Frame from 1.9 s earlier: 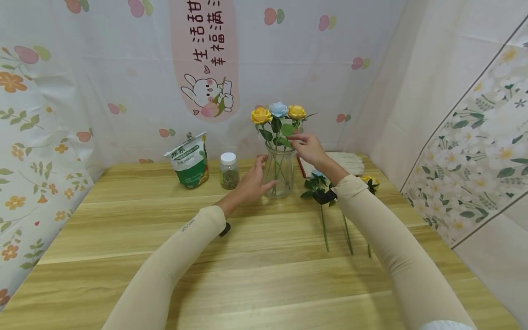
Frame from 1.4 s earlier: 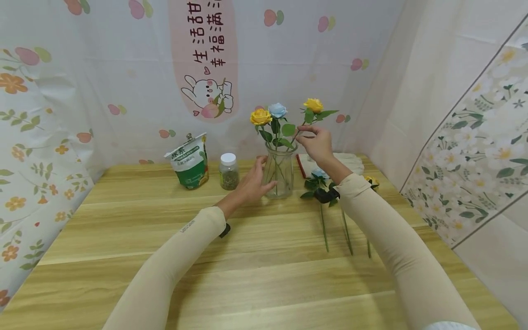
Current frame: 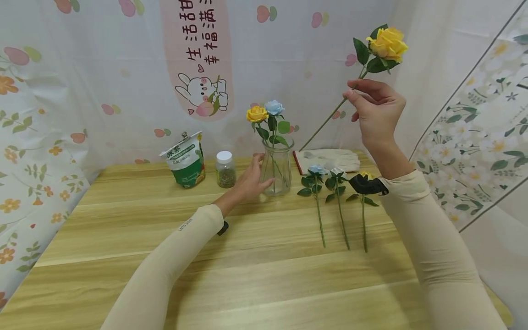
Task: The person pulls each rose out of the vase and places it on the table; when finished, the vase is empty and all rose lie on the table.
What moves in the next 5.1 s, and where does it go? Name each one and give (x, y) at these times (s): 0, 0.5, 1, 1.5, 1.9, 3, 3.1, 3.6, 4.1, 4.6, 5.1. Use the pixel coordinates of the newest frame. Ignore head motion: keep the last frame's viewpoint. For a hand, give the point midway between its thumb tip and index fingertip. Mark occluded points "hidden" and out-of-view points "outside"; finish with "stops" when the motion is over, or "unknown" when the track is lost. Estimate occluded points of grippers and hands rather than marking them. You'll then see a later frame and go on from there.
yellow rose: (347, 96) (342, 118) (330, 157) (319, 189) (313, 210) (308, 221) (308, 222) (309, 225) (311, 229) stops
right hand: (354, 86) (345, 109) (331, 146) (318, 177) (310, 195) (307, 212) (307, 214) (307, 218) stops

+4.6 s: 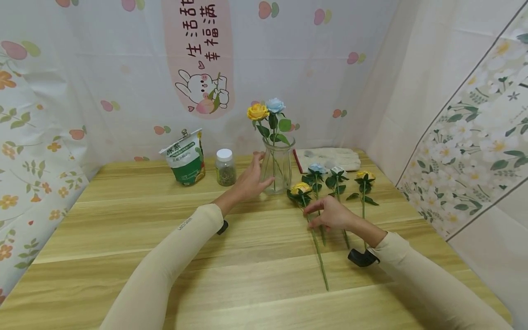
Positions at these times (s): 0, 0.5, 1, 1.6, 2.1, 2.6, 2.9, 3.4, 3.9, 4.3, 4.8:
light blue rose: (274, 138) (274, 138) (274, 138) (274, 138) (274, 138) (274, 138) (274, 138) (274, 136) (274, 136) (274, 134) (283, 125)
right hand: (309, 220) (309, 219) (310, 219) (310, 187) (297, 154) (277, 144) (271, 145) (269, 149) (270, 148) (271, 144) (282, 131)

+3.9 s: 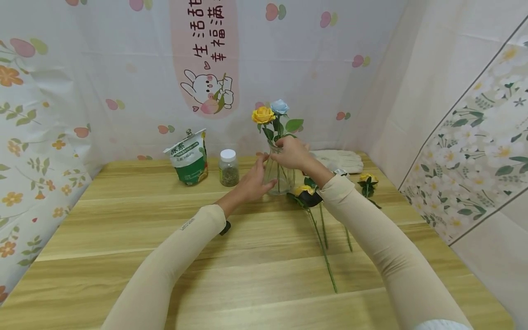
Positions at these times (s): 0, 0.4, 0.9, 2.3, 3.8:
light blue rose: (278, 138) (279, 135) (288, 126) (350, 90) (377, 153)
right hand: (275, 149) (275, 145) (287, 133) (345, 98) (376, 156)

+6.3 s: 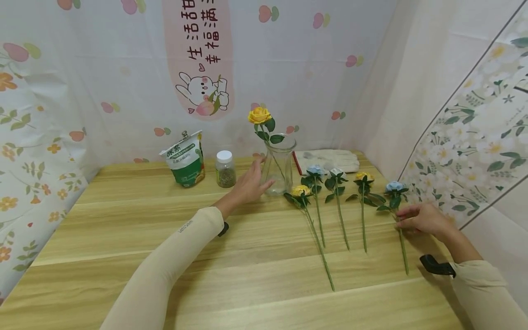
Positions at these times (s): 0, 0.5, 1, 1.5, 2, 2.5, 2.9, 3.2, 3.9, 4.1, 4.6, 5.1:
yellow rose: (269, 146) (269, 146) (269, 146) (269, 146) (269, 146) (269, 146) (269, 146) (269, 146) (268, 142) (269, 143) (274, 143) (282, 134)
right hand: (399, 221) (402, 217) (386, 200) (344, 186) (308, 160) (283, 147) (272, 149) (272, 152) (271, 149) (273, 149) (275, 145) (277, 127)

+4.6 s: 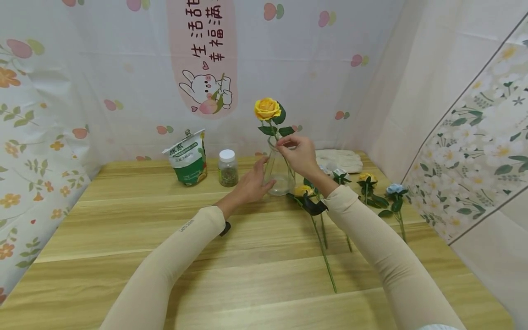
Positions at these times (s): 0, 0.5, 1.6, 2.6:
yellow rose: (278, 143) (286, 134) (287, 153) (292, 228)
right hand: (279, 145) (281, 127) (288, 158) (293, 230)

